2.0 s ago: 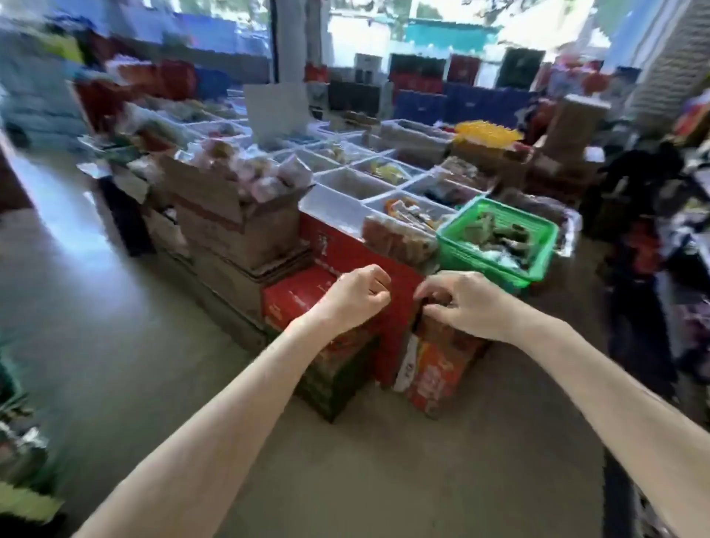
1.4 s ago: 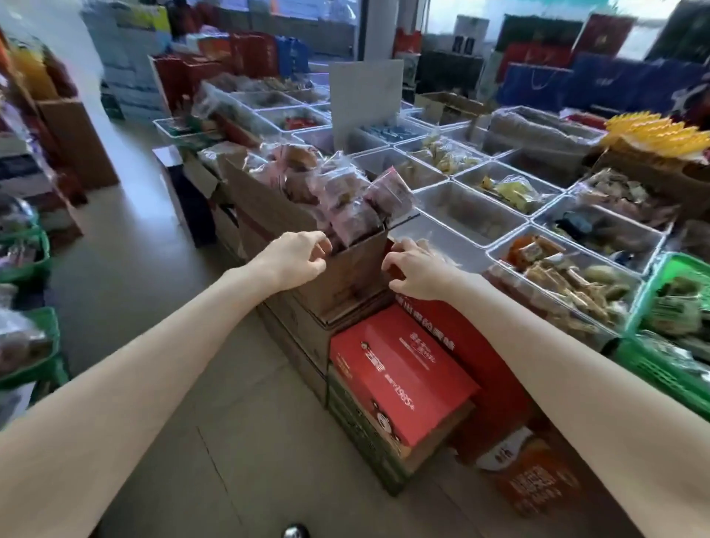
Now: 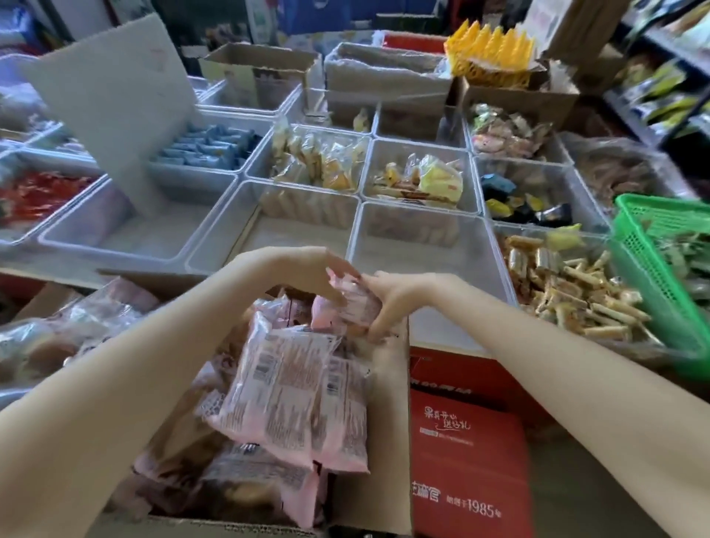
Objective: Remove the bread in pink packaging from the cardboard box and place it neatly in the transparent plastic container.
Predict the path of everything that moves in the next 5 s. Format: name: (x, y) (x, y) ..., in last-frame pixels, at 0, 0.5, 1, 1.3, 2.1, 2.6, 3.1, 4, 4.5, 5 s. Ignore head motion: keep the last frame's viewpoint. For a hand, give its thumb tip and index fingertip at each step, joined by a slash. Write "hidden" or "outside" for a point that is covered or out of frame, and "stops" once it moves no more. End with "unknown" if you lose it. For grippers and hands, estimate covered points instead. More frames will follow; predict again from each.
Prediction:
pink-wrapped bread bun: (347, 304) (381, 246) (399, 223) (383, 197) (400, 243) (391, 247) (392, 234) stops
pink-wrapped bread bun: (275, 388) (275, 388) (275, 388) (275, 388) (275, 388) (275, 388) (275, 388) (361, 218) (373, 193) (391, 160)
left hand: (344, 303)/(363, 274) (368, 254)/(366, 221) (388, 201)/(376, 207) (367, 184)/(364, 193) (354, 237)/(359, 233) (356, 235)/(359, 237) (348, 251)/(352, 249) (377, 208)/(369, 182) (364, 185)/(365, 187) (389, 180)/(385, 173)
right hand: (364, 337)/(349, 278) (400, 210)/(385, 236) (404, 191)/(417, 173) (420, 184)/(420, 203) (410, 251)/(408, 228) (423, 221)/(416, 221) (386, 241)/(379, 244) (381, 173)/(382, 160) (407, 142)/(401, 166) (404, 158)/(401, 156)

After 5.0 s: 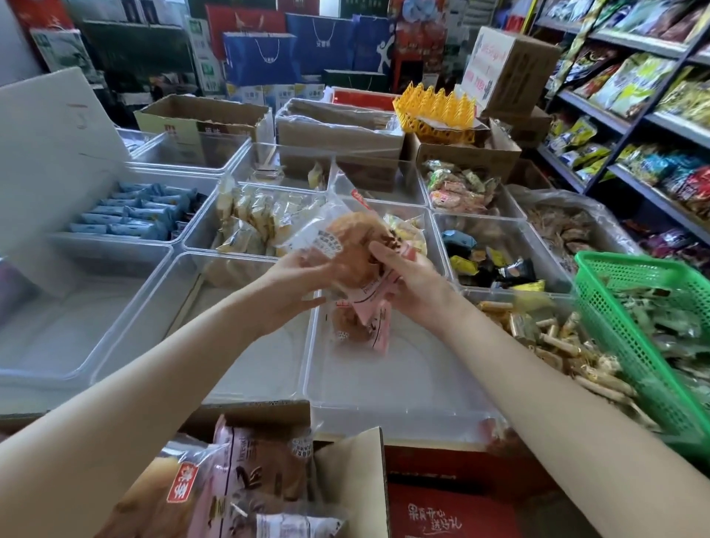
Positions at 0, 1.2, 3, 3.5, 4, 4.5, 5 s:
pink-wrapped bread bun: (353, 252) (358, 341) (355, 335) stops
pink-wrapped bread bun: (297, 526) (297, 526) (325, 326) (355, 282) (357, 362) (356, 370) (356, 370)
left hand: (353, 275)/(347, 267) (317, 316)/(317, 308) (292, 332)/(303, 310) (333, 281)/(332, 275) (297, 336)/(299, 331) (280, 361)/(290, 364) (175, 475)/(194, 419)
right hand: (368, 248)/(365, 242) (387, 320)/(387, 326) (364, 263)/(354, 251) (356, 295)/(362, 268) (361, 376)/(349, 338) (319, 337)/(319, 330) (209, 462)/(210, 437)

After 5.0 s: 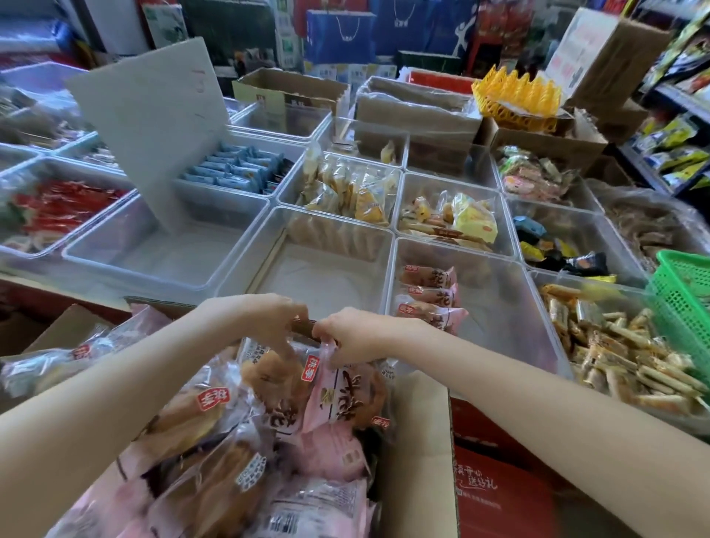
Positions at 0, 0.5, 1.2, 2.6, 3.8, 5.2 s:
pink-wrapped bread bun: (280, 383) (286, 351) (461, 236) (431, 339) stops
pink-wrapped bread bun: (353, 394) (353, 394) (353, 394) (353, 394) (510, 222) (483, 291)
left hand: (294, 363)/(302, 330) (308, 311)/(311, 309) (426, 203)/(418, 203) (362, 301)/(369, 313) (480, 254)/(458, 207) (437, 301)/(452, 299)
right hand: (322, 357)/(319, 342) (339, 313)/(339, 315) (500, 218)/(496, 225) (391, 311)/(384, 313) (566, 213)/(574, 217) (476, 287)/(468, 273)

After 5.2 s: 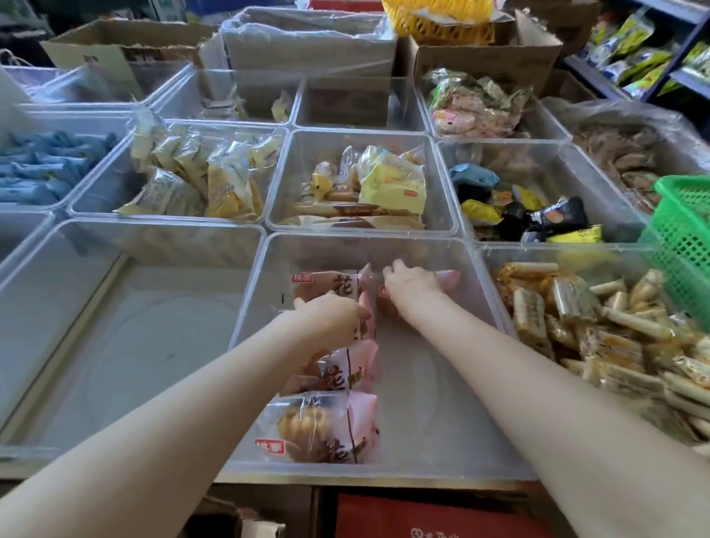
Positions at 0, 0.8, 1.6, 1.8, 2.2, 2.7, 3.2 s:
pink-wrapped bread bun: hidden hidden outside hidden (159, 348) (422, 248) (427, 322)
left hand: (345, 325)/(371, 312) outside unknown
right hand: (404, 287)/(393, 266) (222, 466)/(222, 457) outside unknown

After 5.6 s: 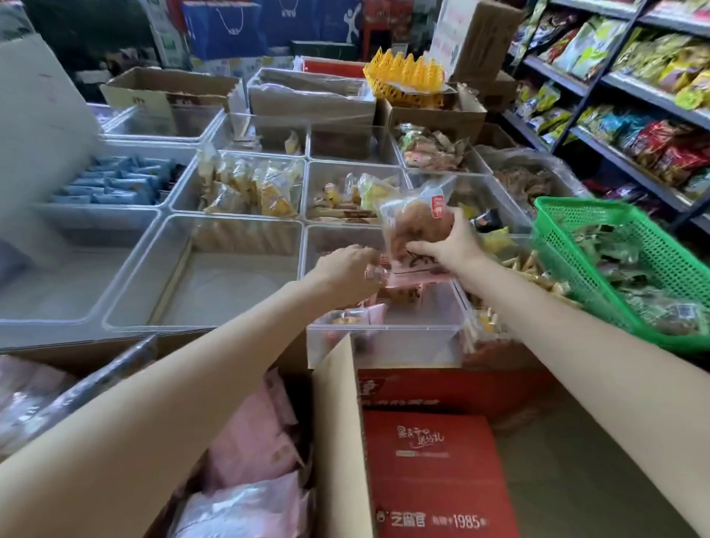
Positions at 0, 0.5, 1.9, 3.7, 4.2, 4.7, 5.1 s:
pink-wrapped bread bun: (418, 233) (405, 280) (402, 295) stops
pink-wrapped bread bun: (244, 510) (244, 510) (244, 510) (290, 292) (416, 278) (409, 317) (415, 316)
left hand: (375, 275)/(374, 254) (355, 307)/(351, 304) (229, 420)/(247, 412) (236, 282)/(245, 297) (368, 290)/(367, 293) (357, 323)/(351, 323) (358, 292)/(360, 294)
right hand: (405, 246)/(435, 216) (393, 270)/(385, 259) (259, 418)/(275, 403) (298, 309)/(296, 263) (426, 290)/(416, 261) (420, 311)/(399, 306) (389, 298)/(388, 283)

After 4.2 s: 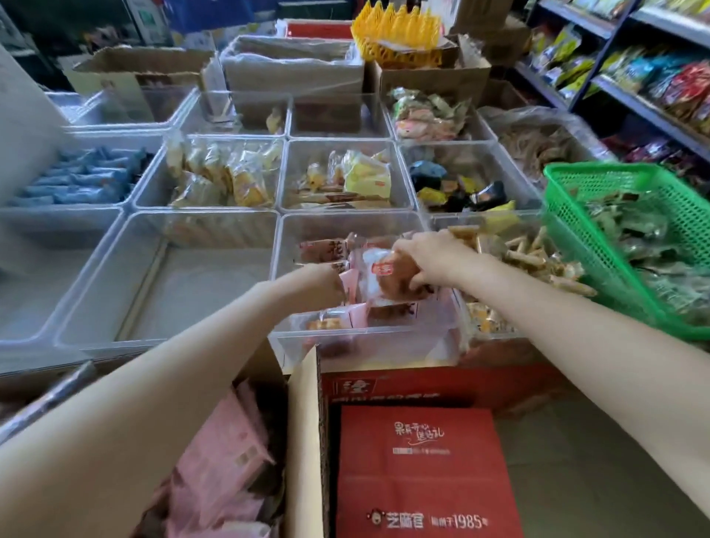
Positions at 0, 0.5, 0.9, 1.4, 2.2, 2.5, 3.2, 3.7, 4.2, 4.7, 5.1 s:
pink-wrapped bread bun: (397, 274) (395, 315) stops
pink-wrapped bread bun: outside outside outside outside outside (14, 413) (304, 225) (273, 188) (320, 201) (314, 234) (306, 229)
left hand: (341, 292)/(342, 294) (335, 326)/(331, 325) (331, 294)/(336, 294) (80, 388)/(106, 382) outside (39, 308)/(11, 317) (259, 195)/(261, 188) (274, 180)/(274, 182) (284, 262)/(286, 260) (275, 283)/(272, 279) (266, 267)/(271, 262)
right hand: (409, 288)/(398, 254) (407, 308)/(385, 302) (367, 298)/(368, 279) (95, 418)/(110, 396) outside (70, 300)/(87, 316) (323, 217)/(334, 183) (335, 176)/(318, 199) (335, 219)/(320, 181) (323, 232)/(310, 198) (322, 209)/(326, 204)

